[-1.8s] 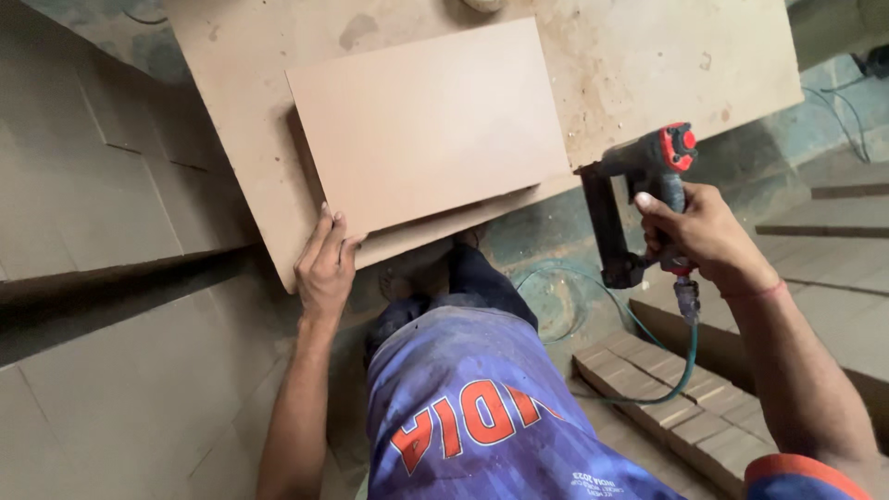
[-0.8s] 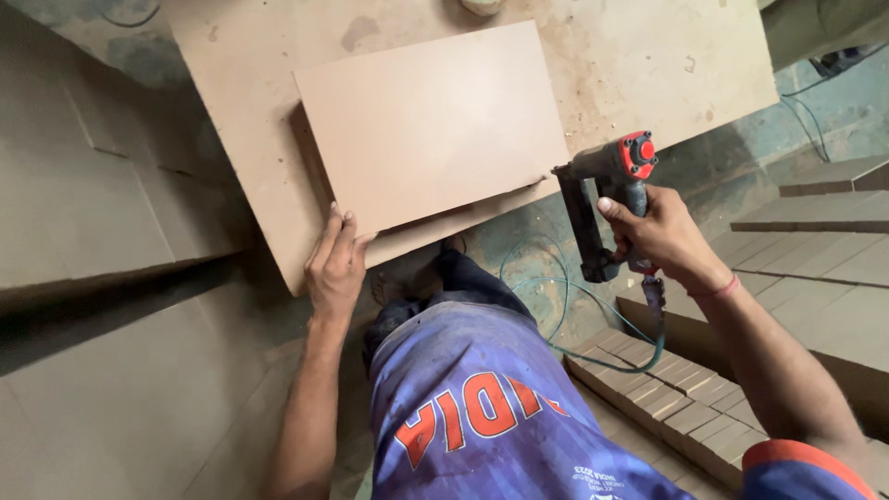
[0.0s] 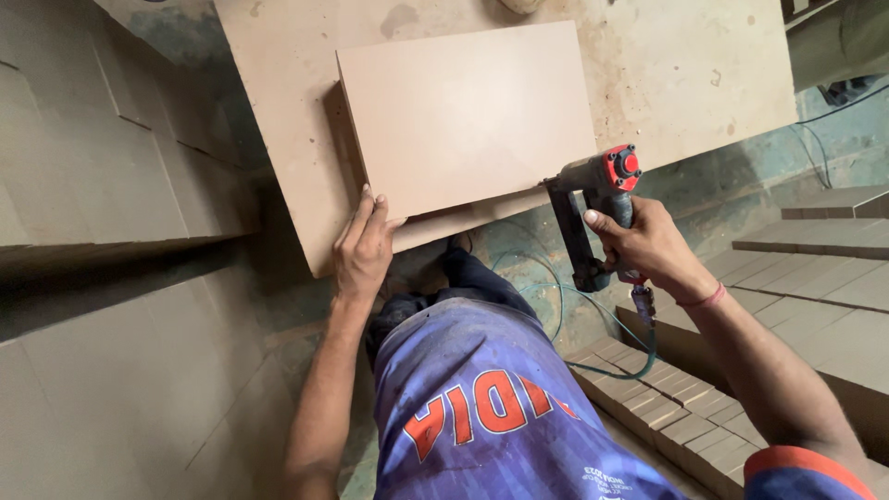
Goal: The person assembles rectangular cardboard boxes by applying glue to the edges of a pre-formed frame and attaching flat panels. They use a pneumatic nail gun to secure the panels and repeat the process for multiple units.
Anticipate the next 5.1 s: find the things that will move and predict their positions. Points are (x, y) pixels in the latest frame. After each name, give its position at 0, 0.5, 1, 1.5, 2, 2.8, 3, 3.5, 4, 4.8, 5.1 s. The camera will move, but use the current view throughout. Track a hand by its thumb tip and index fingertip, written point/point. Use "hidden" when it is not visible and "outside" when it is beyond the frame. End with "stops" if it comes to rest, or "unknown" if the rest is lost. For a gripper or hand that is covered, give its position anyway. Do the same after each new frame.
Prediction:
shallow rectangular fiberboard box: (465, 122) (458, 118) (453, 116) (446, 114) (441, 112) (445, 106) (442, 114) (448, 152) (426, 198) (423, 214) (422, 210)
red and black pneumatic nail gun: (597, 212) (538, 216) (531, 214) (491, 222) (467, 220) (514, 193) (618, 149) (630, 207) (672, 131) (620, 105) (621, 101)
left hand: (395, 220)/(380, 198) (391, 216)/(378, 195) (393, 217)/(380, 195) (388, 216)/(378, 196) (376, 225)/(380, 197) (369, 236)/(380, 195) (390, 233)/(373, 201) (348, 213)/(330, 194) (554, 147)/(525, 110) (546, 139)/(534, 120) (547, 141)/(533, 118)
right hand: (589, 214)/(606, 232) (530, 221)/(550, 232) (521, 218)/(543, 234) (482, 225)/(504, 237) (458, 228)/(485, 240) (503, 199)/(518, 209) (596, 153)/(608, 160) (626, 221)/(633, 216) (667, 150)/(686, 147) (619, 130)/(645, 120) (620, 127)/(645, 114)

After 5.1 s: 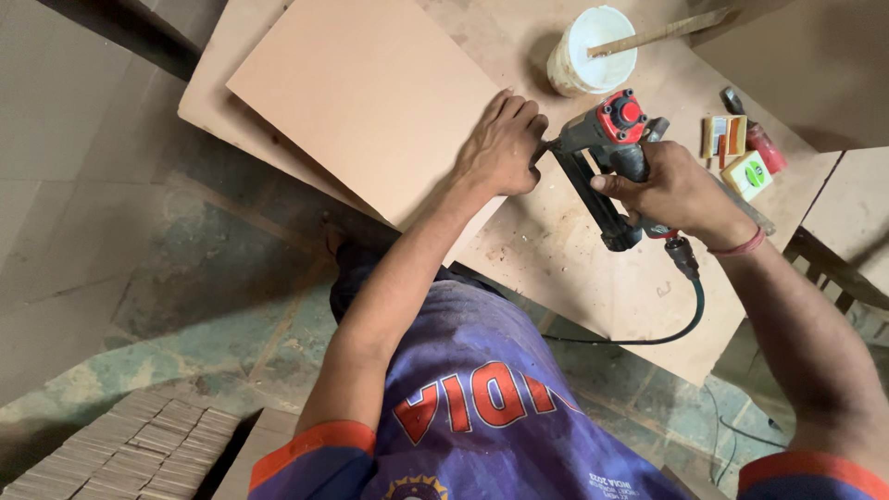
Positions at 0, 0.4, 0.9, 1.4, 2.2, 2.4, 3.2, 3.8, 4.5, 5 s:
shallow rectangular fiberboard box: (382, 111) (387, 104) (389, 93) (398, 91) (389, 100) (390, 98) (405, 98) (435, 103) (424, 145) (416, 146)
red and black pneumatic nail gun: (614, 164) (592, 186) (585, 183) (555, 213) (514, 255) (515, 252) (601, 140) (487, 278) (607, 229) (623, 179)
left hand: (531, 161)/(538, 132) (496, 200)/(498, 166) (489, 211)/(490, 182) (465, 247)/(467, 220) (434, 259)/(438, 240) (437, 265)/(439, 236) (439, 198)/(377, 167) (341, 100)/(362, 36) (434, 115)/(411, 62) (516, 177)/(529, 151)
right hand: (596, 184)/(622, 196) (582, 207)/(605, 212) (575, 209)/(600, 214) (555, 237)/(579, 237) (517, 280)/(542, 274) (516, 278)/(542, 269) (597, 160)/(608, 156) (496, 309)/(490, 283) (592, 238)/(603, 245) (609, 189)/(635, 207)

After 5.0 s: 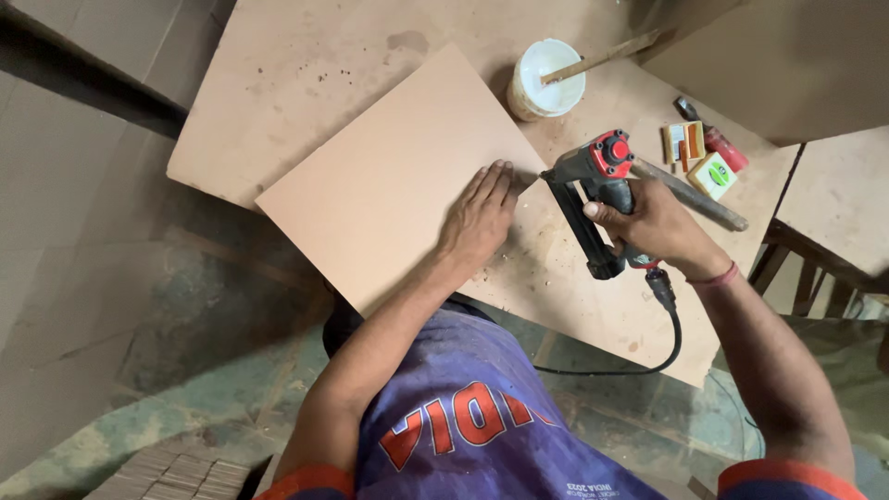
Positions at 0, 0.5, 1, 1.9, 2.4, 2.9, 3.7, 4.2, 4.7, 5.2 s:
shallow rectangular fiberboard box: (403, 183) (401, 181) (405, 176) (403, 168) (412, 166) (415, 158) (415, 150) (409, 156) (372, 88) (373, 85)
red and black pneumatic nail gun: (597, 200) (592, 193) (560, 224) (518, 255) (518, 252) (475, 282) (497, 260) (583, 165) (595, 212) (544, 196)
left hand: (499, 204)/(509, 178) (501, 201)/(510, 174) (458, 247)/(464, 219) (413, 278)/(415, 256) (403, 287)/(404, 268) (398, 283)/(394, 268) (406, 289)/(395, 266) (365, 265)/(327, 242) (258, 2)/outside (444, 195)/(454, 174)
right hand: (586, 210)/(611, 225) (576, 206)/(596, 213) (554, 242)/(577, 251) (513, 273)/(536, 276) (507, 270)/(528, 275) (469, 303)/(490, 300) (493, 271)/(512, 277) (572, 168)/(582, 171) (582, 217)/(594, 230) (535, 201)/(555, 219)

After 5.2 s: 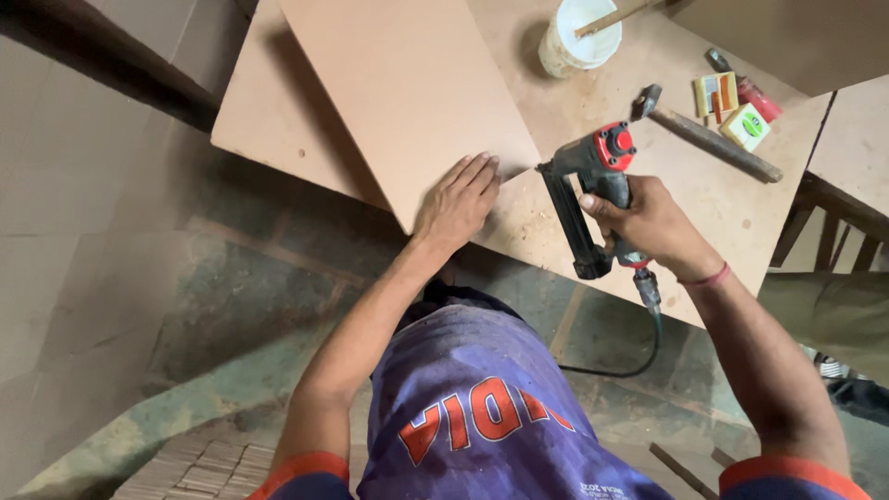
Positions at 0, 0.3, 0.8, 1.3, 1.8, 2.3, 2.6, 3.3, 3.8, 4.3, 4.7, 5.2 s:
shallow rectangular fiberboard box: (410, 83) (413, 79) (421, 74) (425, 77) (430, 80) (427, 76) (429, 77) (437, 70) (411, 73) (417, 133) (446, 116) (456, 87)
red and black pneumatic nail gun: (593, 194) (583, 187) (562, 200) (548, 204) (506, 221) (497, 221) (489, 224) (482, 225) (636, 173) (660, 159) (668, 149) (668, 149)
wooden glue applicator stick: (625, 12) (625, 12) (625, 12) (625, 12) (625, 12) (625, 12) (625, 12) (625, 12) (625, 12) (625, 12) outside outside
left hand: (483, 194)/(493, 173) (481, 192)/(494, 169) (469, 205)/(476, 180) (461, 210)/(468, 191) (426, 217)/(431, 202) (420, 215)/(426, 205) (414, 216)/(413, 204) (404, 223)/(402, 186) (390, 200)/(347, 175) (298, 208)/(350, 198) (326, 147)/(322, 113) (301, 42)/(312, 39)
right hand: (584, 200)/(605, 219) (570, 191)/(593, 211) (549, 209)/(570, 221) (538, 214)/(561, 225) (502, 234)/(519, 235) (492, 234)/(513, 239) (485, 237)/(511, 245) (483, 234)/(502, 239) (616, 182)/(645, 178) (628, 179)/(674, 147) (675, 11)/outside outside/(658, 6)

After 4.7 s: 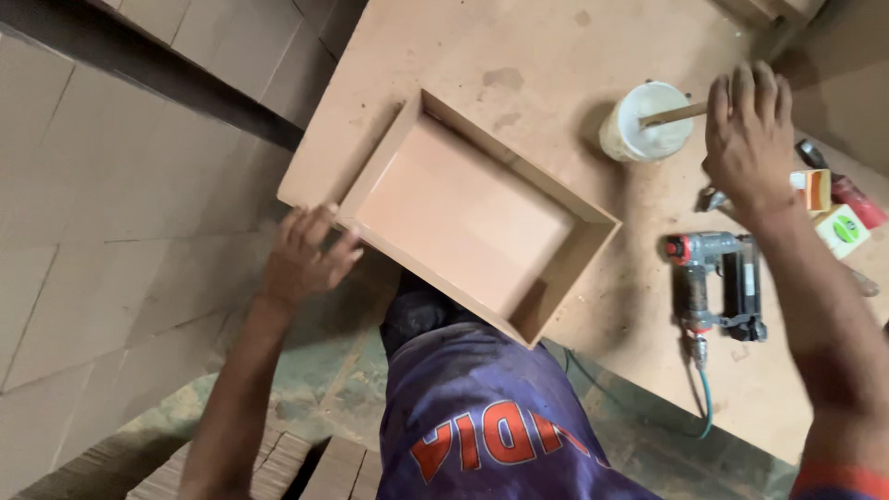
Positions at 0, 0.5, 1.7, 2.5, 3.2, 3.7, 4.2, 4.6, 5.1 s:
shallow rectangular fiberboard box: (476, 218) (489, 192) (489, 193) (496, 232) (467, 185) (463, 187) (458, 189) (455, 197) (470, 191)
wooden glue applicator stick: (699, 110) (704, 112) (689, 195) (561, 270) (603, 241) (615, 226) (598, 247) (553, 326) (596, 272)
left hand: (358, 250)/(355, 228) (352, 145)/(363, 138) (395, 176)/(376, 138) (543, 152)/(555, 117) (351, 142)/(344, 114) (347, 146)/(338, 115) (341, 151)/(329, 120) (346, 160)/(333, 128) (493, 250)/(497, 222)
right hand: (726, 136)/(729, 92) (703, 109)/(711, 122) (685, 185)/(673, 194) (566, 290)/(563, 269) (604, 258)/(603, 232) (614, 240)/(614, 218) (603, 267)/(595, 240) (562, 348)/(540, 315) (573, 300)/(573, 231)

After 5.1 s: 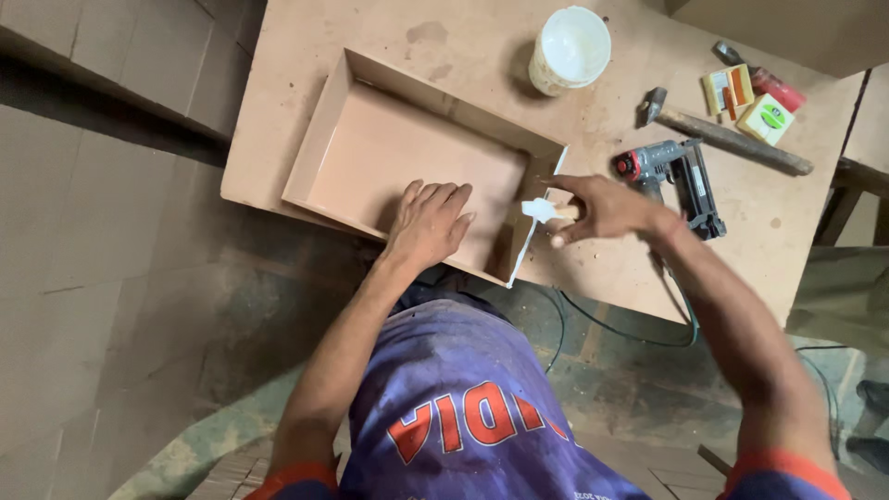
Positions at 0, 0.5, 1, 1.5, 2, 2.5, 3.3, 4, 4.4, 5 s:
wooden glue applicator stick: (572, 212) (566, 245) (542, 356) (424, 308) (382, 258) (312, 240) (338, 240) (418, 244) (521, 316) (509, 351)
left hand: (466, 219)/(463, 190) (450, 205)/(434, 204) (443, 230)/(449, 203) (295, 162)/(305, 140) (219, 139)/(226, 115) (190, 125)/(193, 98) (233, 142)/(241, 119) (245, 145)/(251, 125) (253, 163)/(264, 125) (296, 131)/(329, 139)
right hand: (556, 245)/(539, 179) (576, 273)/(528, 258) (494, 341)/(527, 292) (432, 304)/(461, 275) (387, 258)/(414, 216) (328, 242)/(336, 195) (349, 274)/(354, 235) (407, 275)/(426, 238) (501, 326)/(524, 315) (477, 336)/(509, 316)

